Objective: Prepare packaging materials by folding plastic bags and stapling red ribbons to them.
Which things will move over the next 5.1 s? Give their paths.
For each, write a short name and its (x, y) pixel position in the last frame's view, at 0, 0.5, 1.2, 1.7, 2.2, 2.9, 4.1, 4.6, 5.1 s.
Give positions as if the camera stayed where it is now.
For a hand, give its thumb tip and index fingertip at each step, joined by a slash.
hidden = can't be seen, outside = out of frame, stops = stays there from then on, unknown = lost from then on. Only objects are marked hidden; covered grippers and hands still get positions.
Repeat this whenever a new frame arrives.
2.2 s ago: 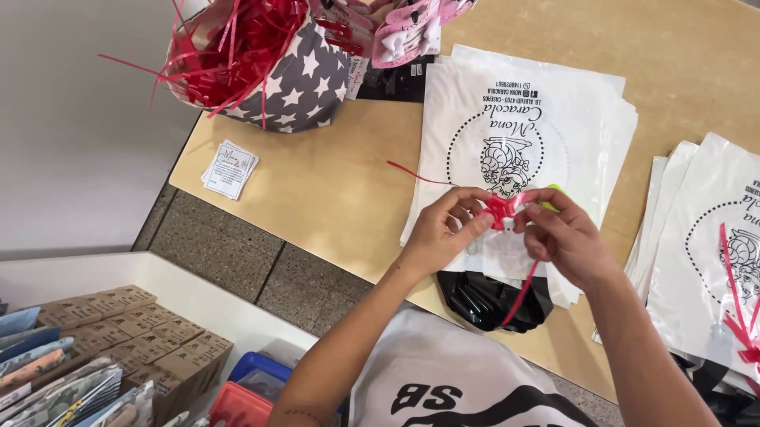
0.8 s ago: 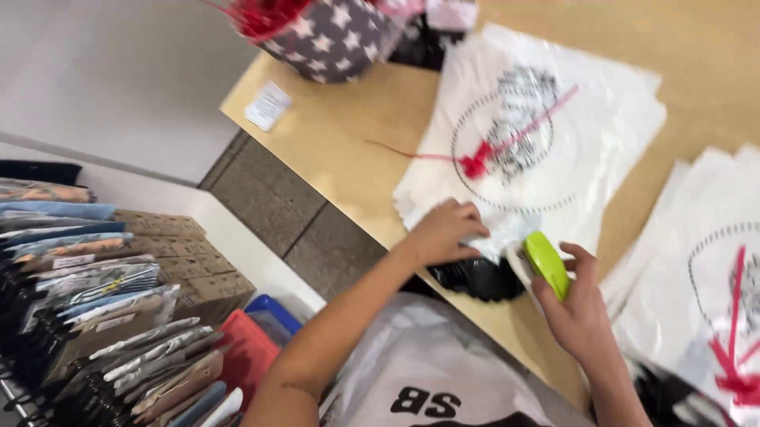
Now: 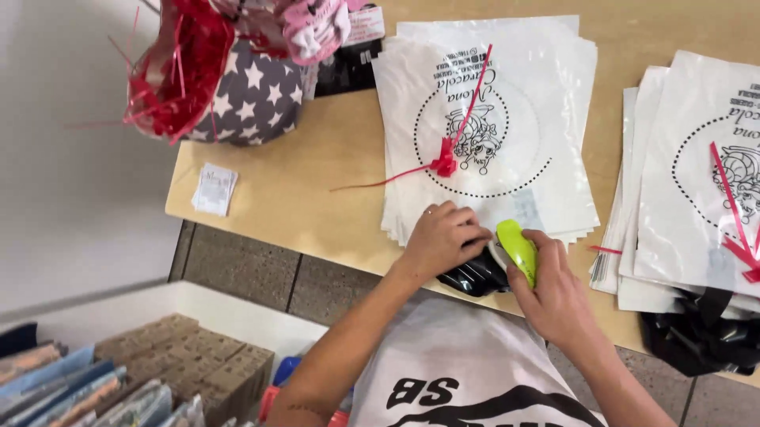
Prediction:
lime green stapler: (517, 251) (498, 237) (517, 223) (528, 222) (523, 227) (521, 226) (513, 225) stops
red ribbon bow: (445, 160) (446, 163) (484, 197) (496, 201) (492, 189) (503, 204) (503, 204) (502, 202) (501, 199)
white printed plastic bag: (481, 136) (479, 146) (489, 129) (496, 132) (496, 132) (486, 137) (476, 135) stops
left hand: (487, 239)/(485, 235) (448, 182)/(459, 153) (489, 200)/(491, 185) (502, 210)/(504, 185) (495, 195)/(495, 178) (504, 201)/(505, 192) (500, 201)/(500, 196) stops
right hand: (512, 271)/(525, 234) (495, 259)/(513, 228) (511, 246)/(519, 211) (518, 246)/(527, 211) (514, 249)/(521, 216) (513, 248)/(525, 215) (510, 250)/(517, 219) stops

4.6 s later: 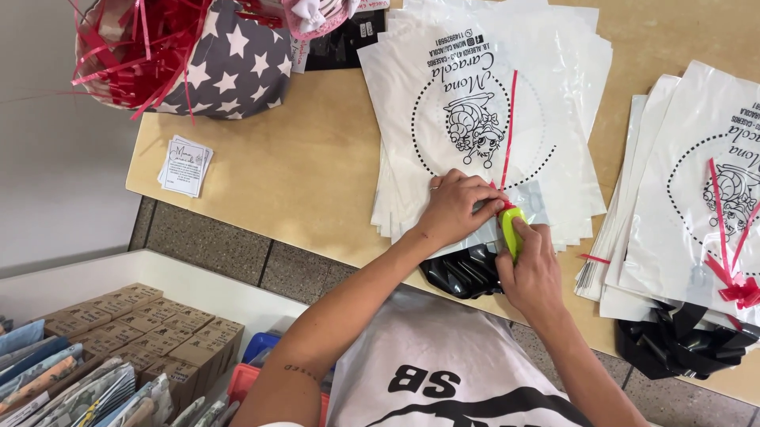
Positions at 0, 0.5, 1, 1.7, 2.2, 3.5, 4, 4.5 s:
lime green stapler: (513, 231) (511, 230) (511, 228) (504, 230) (619, 191) (633, 130) stops
red ribbon bow: (503, 204) (502, 200) (499, 198) (498, 199) (475, 227) (510, 248) (759, 305) (743, 309)
white printed plastic bag: (484, 133) (483, 130) (484, 130) (489, 129) (487, 146) (561, 163) outside outside
left hand: (504, 203)/(503, 200) (505, 203)/(504, 199) (500, 206)/(506, 189) (485, 227)/(504, 215) (420, 216)/(406, 188) (420, 209)/(406, 187) (670, 261)/(652, 220) (690, 283)/(672, 254)
right hand: (505, 253)/(515, 223) (503, 252)/(514, 223) (499, 245)/(513, 224) (495, 246)/(507, 226) (603, 192)/(631, 175) (635, 227)/(638, 227) outside outside

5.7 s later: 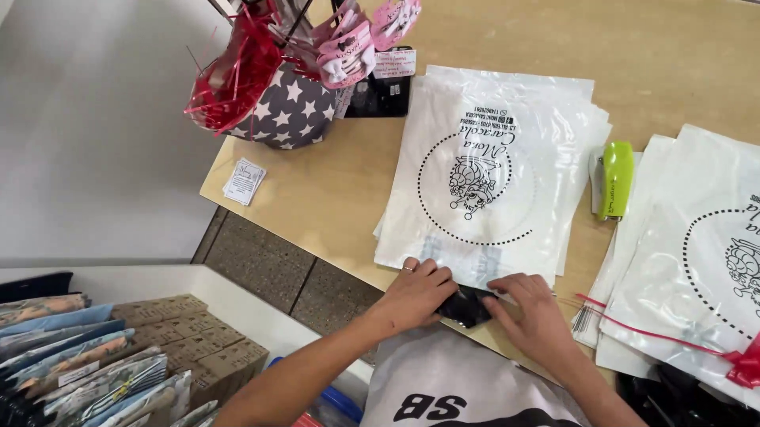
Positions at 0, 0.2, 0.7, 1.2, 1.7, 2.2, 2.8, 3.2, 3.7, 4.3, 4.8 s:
lime green stapler: (615, 179) (615, 179) (615, 179) (615, 179) (615, 179) (615, 179) (618, 181) (647, 196) (569, 236) (546, 241) (543, 243)
red ribbon bow: hidden hidden hidden hidden hidden hidden hidden (246, 85) (198, 37) outside (103, 26)
white printed plastic bag: (483, 178) (482, 175) (490, 165) (490, 171) (489, 164) (492, 169) stops
bunch of black bag handles: (465, 306) (470, 299) (477, 254) (481, 289) (480, 255) (479, 290) (462, 292) stops
left hand: (439, 311)/(446, 292) (442, 310)/(452, 284) (459, 259)/(456, 257) (458, 325)/(467, 275) (456, 259)/(466, 246) (455, 312)/(457, 282) (252, 81)/(241, 64) (239, 95)/(257, 100) (171, 19)/(184, 25) outside/(64, 11) outside
right hand: (487, 302)/(488, 288) (502, 301)/(497, 292) (477, 335)/(477, 330) (496, 301)/(490, 288) (488, 296)/(478, 293) (518, 309)/(548, 310) (601, 191)/(650, 162) (635, 209)/(670, 182) (567, 253)/(586, 216) (544, 253)/(560, 219) (536, 259)/(560, 220)

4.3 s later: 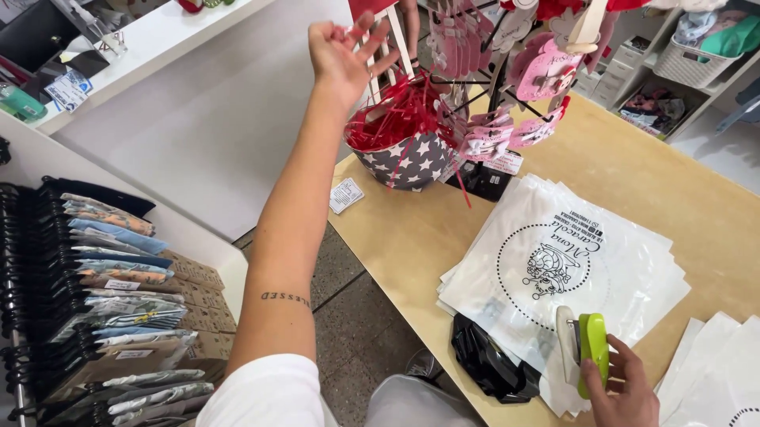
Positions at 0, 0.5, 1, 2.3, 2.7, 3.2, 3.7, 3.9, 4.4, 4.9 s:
red ribbon bow: (366, 28) (389, 62) (524, 344) (590, 340) (576, 338) (521, 326) (521, 324) (518, 319) (502, 308) (496, 304)
left hand: (337, 31)/(340, 41) (313, 25)/(327, 42) (535, 308)/(530, 308) (576, 348)/(576, 310) (541, 387)/(533, 358) (510, 333)/(522, 318) (507, 327)/(514, 315) (510, 316)/(517, 306) (499, 304)/(498, 294) (482, 301)/(492, 282)
right hand: (587, 361)/(610, 339) (576, 365)/(609, 341) (572, 370)/(617, 351) (602, 354)/(587, 350) (581, 348)/(570, 354) (525, 338)/(512, 343) (514, 335)/(507, 339) (511, 331)/(501, 330) (495, 320)/(489, 321) (487, 318)/(483, 319)

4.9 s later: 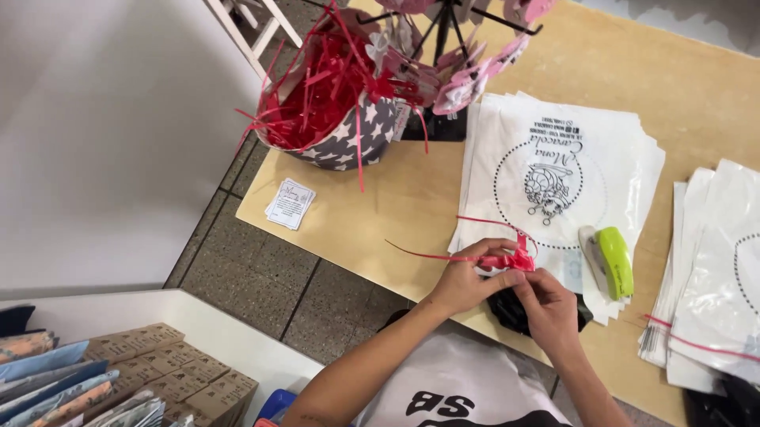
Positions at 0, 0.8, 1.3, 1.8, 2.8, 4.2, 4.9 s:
lime green stapler: (613, 262) (614, 261) (616, 306) (600, 313) (568, 317) (577, 308) (565, 304)
red ribbon bow: (519, 260) (538, 251) (521, 243) (521, 243) (521, 243) (527, 239) (546, 249)
white printed plastic bag: (552, 193) (552, 193) (552, 193) (550, 198) (556, 199) (557, 215) (556, 213)
left hand: (521, 275)/(517, 246) (540, 262)/(536, 234) (510, 303)/(487, 296) (533, 287)/(530, 283) (537, 282)/(541, 279) (534, 253)/(538, 228) (545, 270)/(570, 250)
right hand: (517, 278)/(512, 280) (598, 277)/(636, 253) (605, 321)/(632, 298) (597, 333)/(607, 298) (556, 328)/(579, 309) (565, 324)/(589, 298) (554, 319)/(578, 294)

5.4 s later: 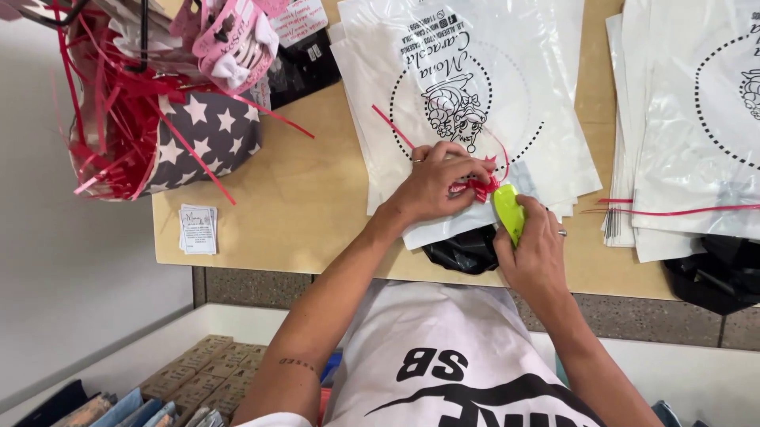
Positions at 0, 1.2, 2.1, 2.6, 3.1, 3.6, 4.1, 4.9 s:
lime green stapler: (508, 213) (498, 216) (499, 213) (495, 213) (487, 213) (491, 214) stops
white printed plastic bag: (471, 116) (459, 115) (456, 115) (457, 114) (457, 115) (454, 115) stops
left hand: (475, 194)/(486, 182) (486, 183)/(481, 180) (478, 191)/(487, 180) (473, 207)/(487, 183) (471, 211)/(487, 187) (470, 211)/(483, 190) (467, 209)/(489, 190) (475, 192)/(482, 185)
right hand: (502, 231)/(519, 199) (491, 230)/(499, 197) (491, 232)/(502, 195) (491, 230)/(496, 196) (487, 231)/(488, 196) (490, 232)/(493, 200) stops

